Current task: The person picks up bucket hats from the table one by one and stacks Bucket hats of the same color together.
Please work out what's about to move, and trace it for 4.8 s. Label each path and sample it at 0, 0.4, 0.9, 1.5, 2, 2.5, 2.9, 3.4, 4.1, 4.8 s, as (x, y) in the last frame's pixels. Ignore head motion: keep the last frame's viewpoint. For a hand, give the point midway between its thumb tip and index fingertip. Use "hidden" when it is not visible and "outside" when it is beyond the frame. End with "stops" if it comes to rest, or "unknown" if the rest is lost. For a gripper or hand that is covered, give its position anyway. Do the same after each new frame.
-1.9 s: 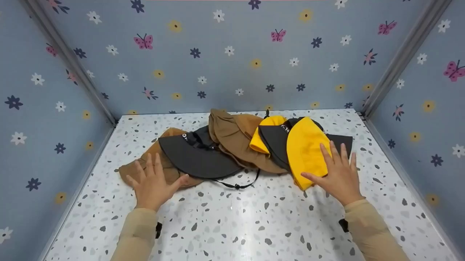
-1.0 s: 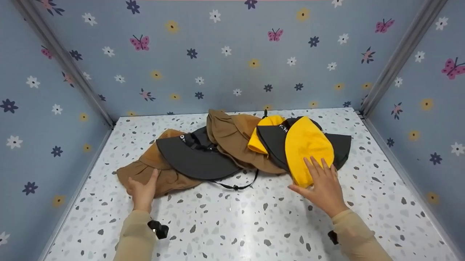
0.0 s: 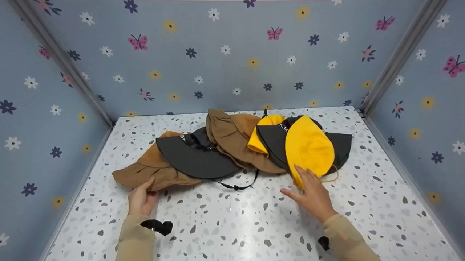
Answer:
brown bucket hat: (153, 164) (153, 165) (150, 162) (144, 156) (129, 150) (100, 141) (119, 144) (150, 145) (192, 147) (214, 152)
left hand: (145, 174) (145, 172) (142, 168) (136, 161) (124, 157) (115, 152) (120, 153) (137, 153) (165, 157) (182, 161)
right hand: (283, 173) (283, 173) (278, 174) (270, 177) (267, 179) (265, 180) (257, 180) (253, 174) (257, 158) (262, 152)

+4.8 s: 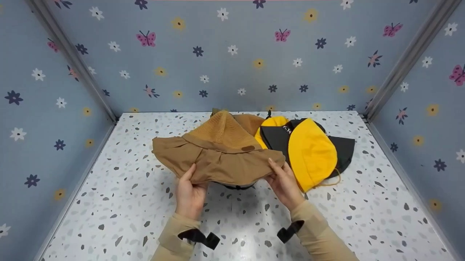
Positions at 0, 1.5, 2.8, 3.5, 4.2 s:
brown bucket hat: (219, 151) (229, 162) (213, 188) (195, 199) (192, 206)
left hand: (186, 159) (174, 149) (151, 164) (134, 183) (129, 188)
right hand: (265, 153) (276, 156) (259, 167) (242, 188) (239, 195)

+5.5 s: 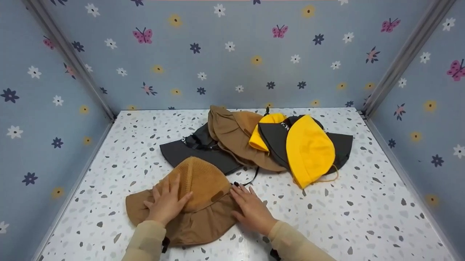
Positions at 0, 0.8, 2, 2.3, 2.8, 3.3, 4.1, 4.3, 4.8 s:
right hand: (226, 197) (226, 202) (226, 203) (226, 202) (249, 178) (296, 159) (320, 166) (319, 167) (304, 163)

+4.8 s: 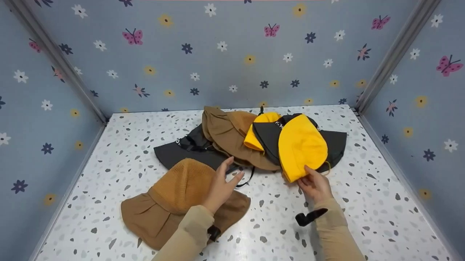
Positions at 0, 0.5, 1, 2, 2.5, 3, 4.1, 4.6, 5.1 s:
yellow bucket hat: (302, 148) (300, 151) (301, 151) (270, 153) (264, 160) (260, 160) (248, 151) (255, 151) (268, 160)
left hand: (233, 161) (240, 165) (242, 166) (239, 159) (237, 160) (234, 163) (235, 163) (233, 159) (231, 156)
right hand: (299, 162) (294, 163) (296, 160) (275, 166) (272, 171) (273, 167) (280, 158) (289, 156) (301, 160)

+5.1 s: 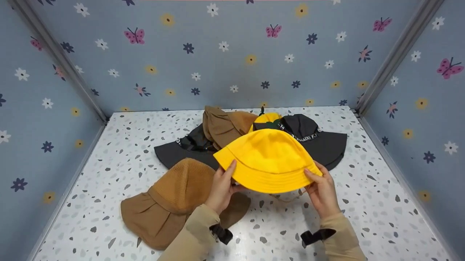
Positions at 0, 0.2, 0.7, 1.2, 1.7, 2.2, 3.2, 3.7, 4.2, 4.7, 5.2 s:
yellow bucket hat: (269, 160) (275, 164) (289, 174) (299, 184) (311, 193) (312, 197) (301, 201) (299, 202) stops
left hand: (232, 156) (235, 159) (247, 171) (246, 175) (263, 191) (263, 193) (253, 192) stops
right hand: (302, 161) (307, 162) (319, 169) (330, 176) (345, 182) (343, 187) (330, 196) (329, 199) (327, 201) stops

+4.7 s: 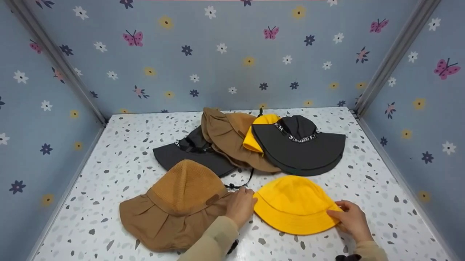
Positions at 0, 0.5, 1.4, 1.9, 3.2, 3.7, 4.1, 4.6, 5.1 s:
brown bucket hat: (231, 138) (231, 138) (231, 138) (232, 139) (238, 126) (229, 123) (226, 135) (225, 139) (225, 144)
left hand: (250, 194) (250, 193) (232, 162) (216, 148) (227, 136) (219, 135) (218, 145) (216, 152) (215, 154)
right hand: (325, 203) (325, 203) (308, 179) (276, 165) (253, 163) (257, 156) (253, 154) (256, 154) (257, 160)

